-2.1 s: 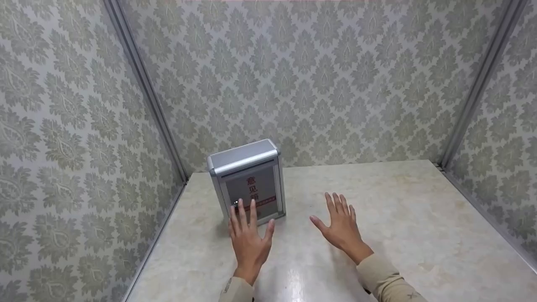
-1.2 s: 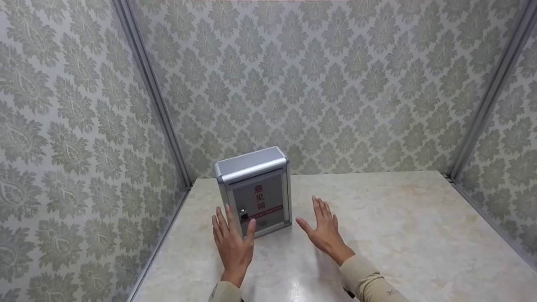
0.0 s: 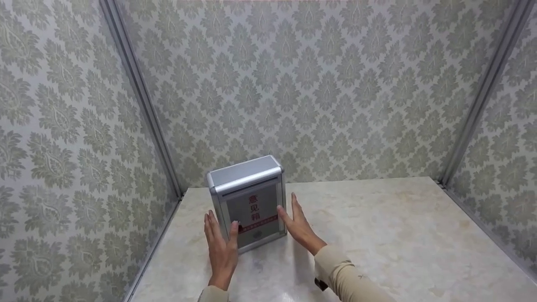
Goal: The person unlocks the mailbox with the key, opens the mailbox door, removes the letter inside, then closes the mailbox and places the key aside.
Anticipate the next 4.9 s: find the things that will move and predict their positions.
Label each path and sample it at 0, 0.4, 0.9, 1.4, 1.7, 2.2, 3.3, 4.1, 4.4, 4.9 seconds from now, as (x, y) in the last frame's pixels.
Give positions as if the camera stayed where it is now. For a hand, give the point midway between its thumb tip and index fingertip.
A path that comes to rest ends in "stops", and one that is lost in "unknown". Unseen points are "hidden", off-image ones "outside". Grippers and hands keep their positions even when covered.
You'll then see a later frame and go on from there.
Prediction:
silver metal mailbox: (249, 204) (249, 204) (249, 204) (249, 204) (249, 204) hidden (275, 208) (294, 212) (300, 213) (311, 216)

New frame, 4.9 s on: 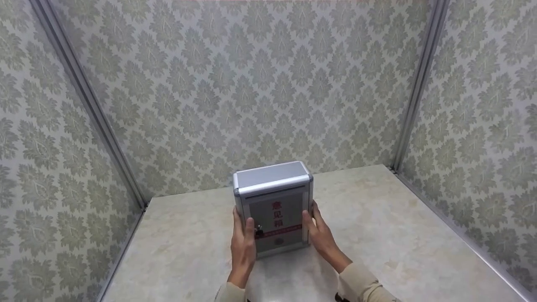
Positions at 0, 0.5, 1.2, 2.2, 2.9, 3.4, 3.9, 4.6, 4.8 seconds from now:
silver metal mailbox: (274, 210) (280, 211) (284, 213) stops
left hand: (237, 211) (242, 211) (247, 212) (240, 200) (240, 186) (241, 181) (244, 179) unknown
right hand: (305, 204) (311, 205) (317, 207) (313, 211) (280, 228) (266, 236) (260, 236) stops

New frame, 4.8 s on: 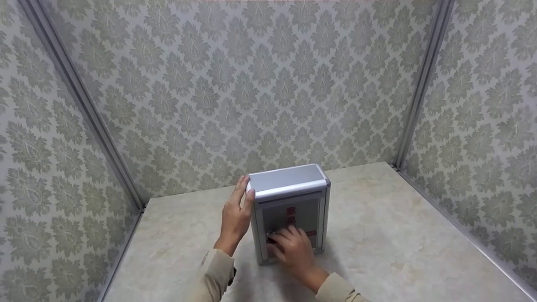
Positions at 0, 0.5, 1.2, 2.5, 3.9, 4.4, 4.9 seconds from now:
small black-headed key: (271, 240) (271, 239) (271, 239) (273, 242) (281, 253) (287, 257) (294, 261)
right hand: (263, 239) (263, 238) (265, 237) (267, 240) (278, 253) (282, 257) (288, 261)

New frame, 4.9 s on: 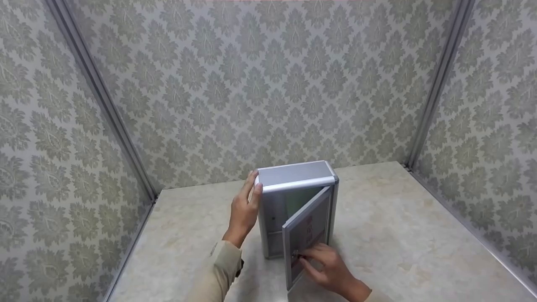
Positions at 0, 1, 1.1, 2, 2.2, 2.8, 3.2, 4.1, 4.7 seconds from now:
small black-headed key: (300, 256) (310, 262) (312, 264) (327, 268) (330, 268) (337, 269) (344, 268) (359, 264) hidden
right hand: (294, 255) (306, 261) (307, 261) (321, 264) (324, 264) (330, 265) (336, 264) (347, 259) (354, 255)

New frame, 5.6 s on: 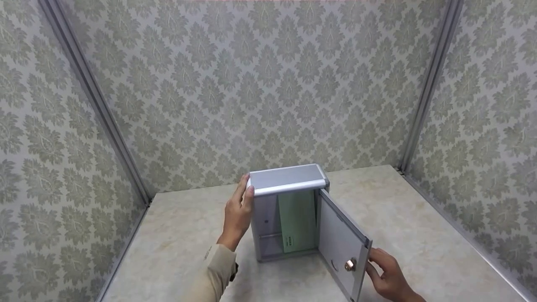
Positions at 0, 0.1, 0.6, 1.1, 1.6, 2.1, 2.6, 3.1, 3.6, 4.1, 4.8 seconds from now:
left hand: (246, 179) (245, 179) (239, 182) (253, 212) (281, 215) (282, 209) (280, 208) (279, 211) (284, 215) (283, 215) (280, 217)

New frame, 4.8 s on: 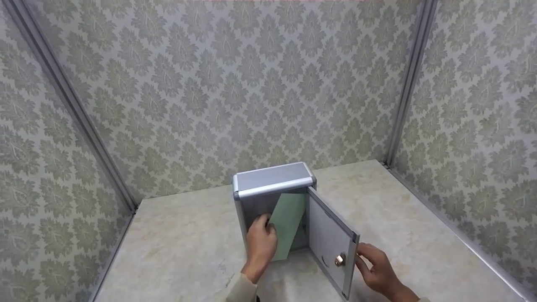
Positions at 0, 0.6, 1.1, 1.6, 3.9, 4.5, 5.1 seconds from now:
light green envelope: (286, 224) (283, 231) (284, 242) (292, 269) hidden (285, 294) (285, 294)
left hand: (269, 217) (267, 230) (268, 241) (280, 266) unknown

